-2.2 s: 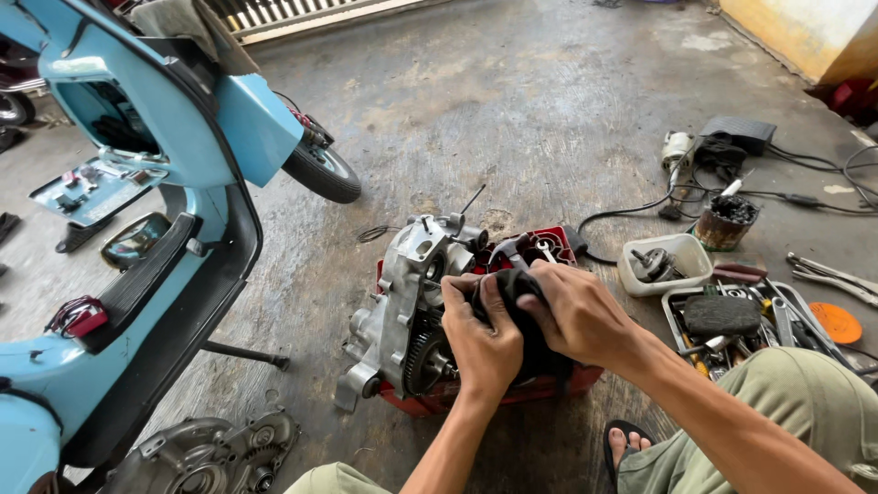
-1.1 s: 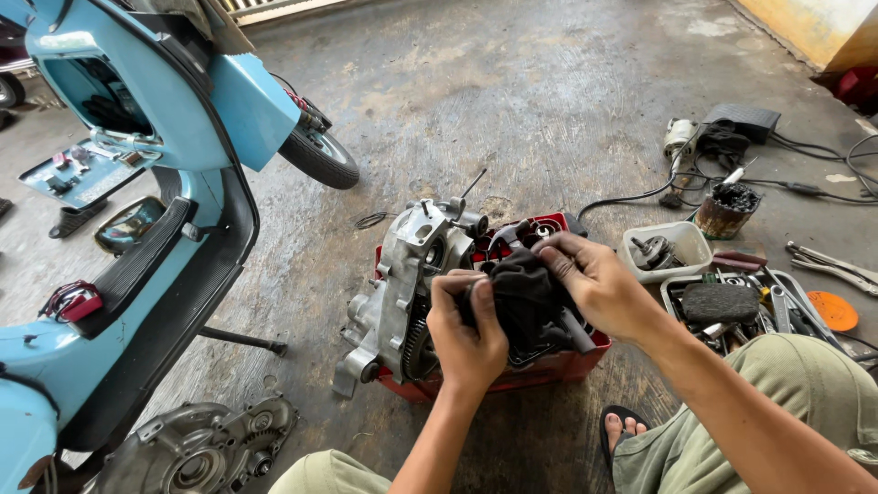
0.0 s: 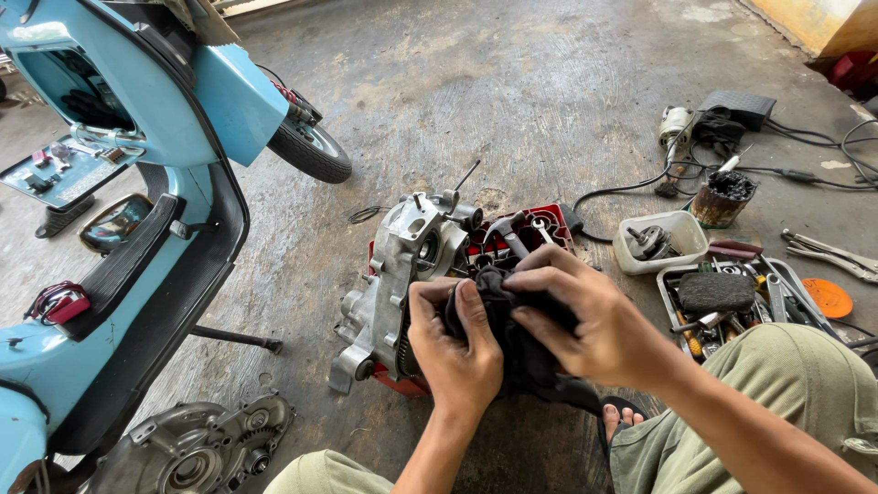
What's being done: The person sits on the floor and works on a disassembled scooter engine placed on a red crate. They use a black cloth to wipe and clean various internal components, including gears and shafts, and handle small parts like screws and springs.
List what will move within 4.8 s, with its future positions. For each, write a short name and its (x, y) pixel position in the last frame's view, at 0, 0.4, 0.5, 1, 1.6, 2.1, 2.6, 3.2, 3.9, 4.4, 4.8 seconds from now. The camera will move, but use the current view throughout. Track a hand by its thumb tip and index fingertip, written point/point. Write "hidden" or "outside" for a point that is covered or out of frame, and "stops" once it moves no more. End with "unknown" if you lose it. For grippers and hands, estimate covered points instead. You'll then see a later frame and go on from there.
black cloth: (524, 343) (518, 337) (528, 354) (497, 317) (468, 301) (481, 310) (491, 312) (487, 313) (522, 320) stops
metal stud bolt: (501, 296) (499, 297) (498, 303) (481, 288) (449, 278) (474, 271) (483, 274) (478, 274) (523, 289) stops
left hand: (466, 283)/(463, 298) (481, 296)/(486, 299) (484, 304)/(489, 298) (455, 279)/(461, 283) (411, 270)/(443, 285) (457, 267)/(458, 271) (471, 281)/(478, 270) (462, 288)/(472, 273) (504, 303)/(507, 287) stops
right hand: (520, 315)/(507, 287) (514, 306)/(510, 307) (515, 300)/(509, 316) (499, 303)/(501, 294) (532, 245)/(519, 237) (555, 277)/(547, 273) (553, 282)/(549, 279) (554, 288)/(548, 281) (556, 293)/(546, 275) (548, 297)/(540, 280) (544, 285)/(538, 287)

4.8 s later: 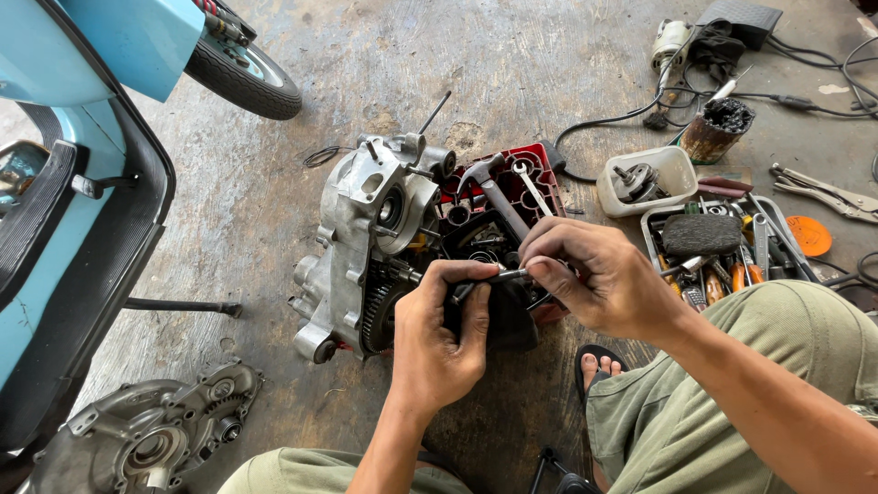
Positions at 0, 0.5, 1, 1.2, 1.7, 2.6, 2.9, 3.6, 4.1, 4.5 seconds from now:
black cloth: (508, 318) (512, 322) (514, 324) (515, 324) (515, 322) (507, 338) (508, 333) (506, 340) (501, 334) (493, 334)
metal stud bolt: (508, 276) (515, 279) (517, 280) (515, 280) (513, 279) (501, 288) (504, 285) (498, 284) (492, 291) (488, 282)
left hand: (484, 289)/(489, 270) (491, 294)/(498, 275) (493, 294)/(501, 277) (491, 294)/(500, 276) (483, 283)/(501, 269) (480, 292)/(490, 290) (482, 289)/(492, 288) (472, 283)/(483, 288) (475, 294)/(482, 295) (467, 283)/(473, 286)
right hand: (533, 271)/(524, 269) (538, 266)/(553, 297) (538, 265)/(561, 297) (536, 271)/(559, 290) (536, 266)/(537, 288) (531, 274)/(527, 299) (530, 267)/(525, 303) (524, 285)/(518, 287) (510, 269)/(527, 314) (514, 270)/(520, 297)

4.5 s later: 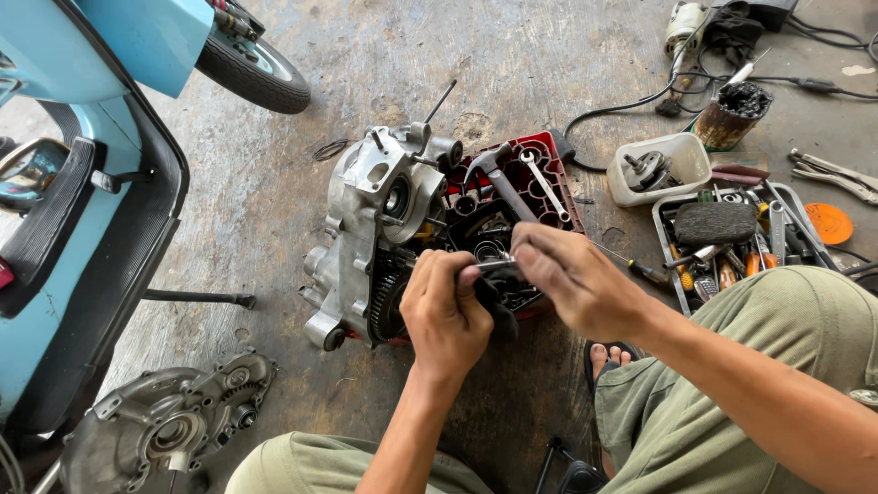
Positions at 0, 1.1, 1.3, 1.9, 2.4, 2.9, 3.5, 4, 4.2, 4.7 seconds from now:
black cloth: (498, 316) (492, 329) (491, 328) (501, 339) (500, 365) (449, 287) (491, 373) (478, 440) (476, 444) (441, 358)
metal stud bolt: (494, 265) (497, 272) (497, 273) (496, 280) (501, 278) (490, 292) (483, 309) (471, 354) (469, 364) (457, 293)
left hand: (472, 265)/(479, 269) (479, 276)/(480, 276) (479, 277)/(478, 277) (474, 274)/(483, 285) (468, 273)/(484, 295) (482, 306)/(475, 293) (464, 303)/(472, 310) (444, 339)/(460, 357) (444, 347)/(461, 367) (428, 302)/(430, 300)
right hand: (520, 254)/(526, 280) (551, 247)/(514, 278) (551, 239)/(518, 280) (513, 279)/(519, 277) (519, 284)/(513, 267) (503, 264)/(522, 314) (496, 307)/(513, 318) (473, 366)/(490, 347) (472, 375)/(492, 355) (482, 221)/(497, 284)

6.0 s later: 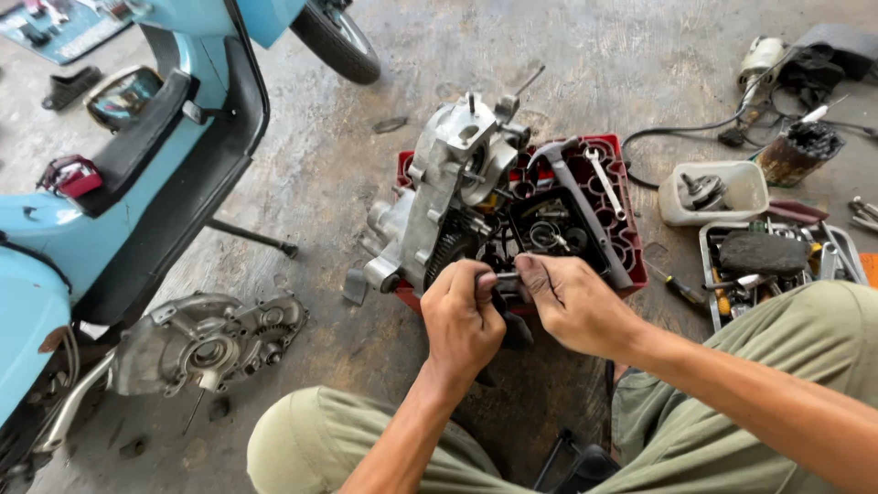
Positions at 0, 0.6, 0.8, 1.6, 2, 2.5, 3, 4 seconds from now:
black cloth: (510, 332) (520, 345) (523, 349) (525, 313) (573, 258) (555, 315) (554, 350) (551, 320)
metal stud bolt: (506, 276) (503, 279) (503, 280) (560, 275) (560, 295) (566, 303) (556, 325) (551, 323)
left hand: (489, 267)/(495, 278) (475, 265)/(489, 285) (482, 272)/(498, 292) (507, 276)/(503, 240) (547, 299)/(560, 269) (558, 304)/(559, 291) (527, 316)/(546, 286) (534, 327)/(528, 291)
right hand: (527, 256)/(541, 303) (519, 272)/(527, 284) (524, 285)/(533, 285) (591, 271)/(597, 308) (571, 279)/(581, 321) (569, 285)/(581, 331) (565, 311)/(561, 342) (556, 312)/(572, 346)

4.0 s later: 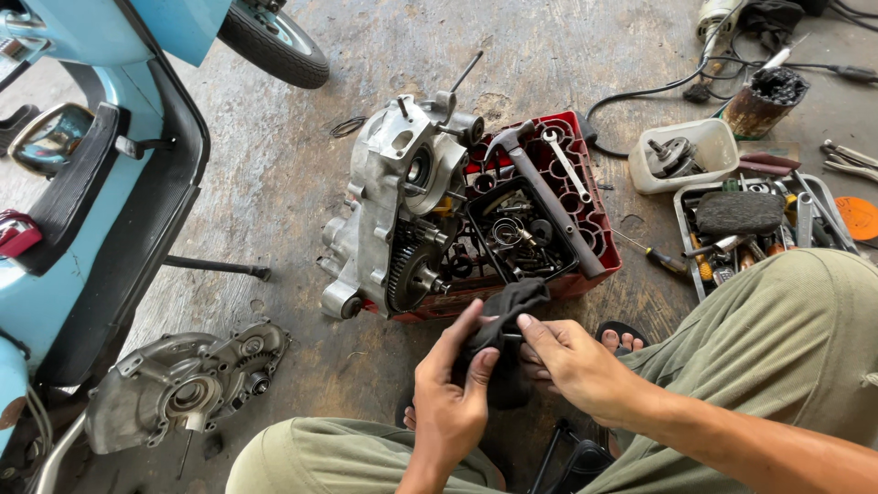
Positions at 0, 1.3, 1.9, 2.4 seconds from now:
black cloth: (508, 336) (488, 363) (538, 305) outside
metal stud bolt: (510, 336) (498, 352) (548, 285) outside
left hand: (489, 348)/(481, 308) (486, 359)/(479, 350) (534, 288)/(527, 272) outside
right hand: (518, 321)/(538, 355) (504, 332)/(518, 375) (560, 269)/(579, 320) outside

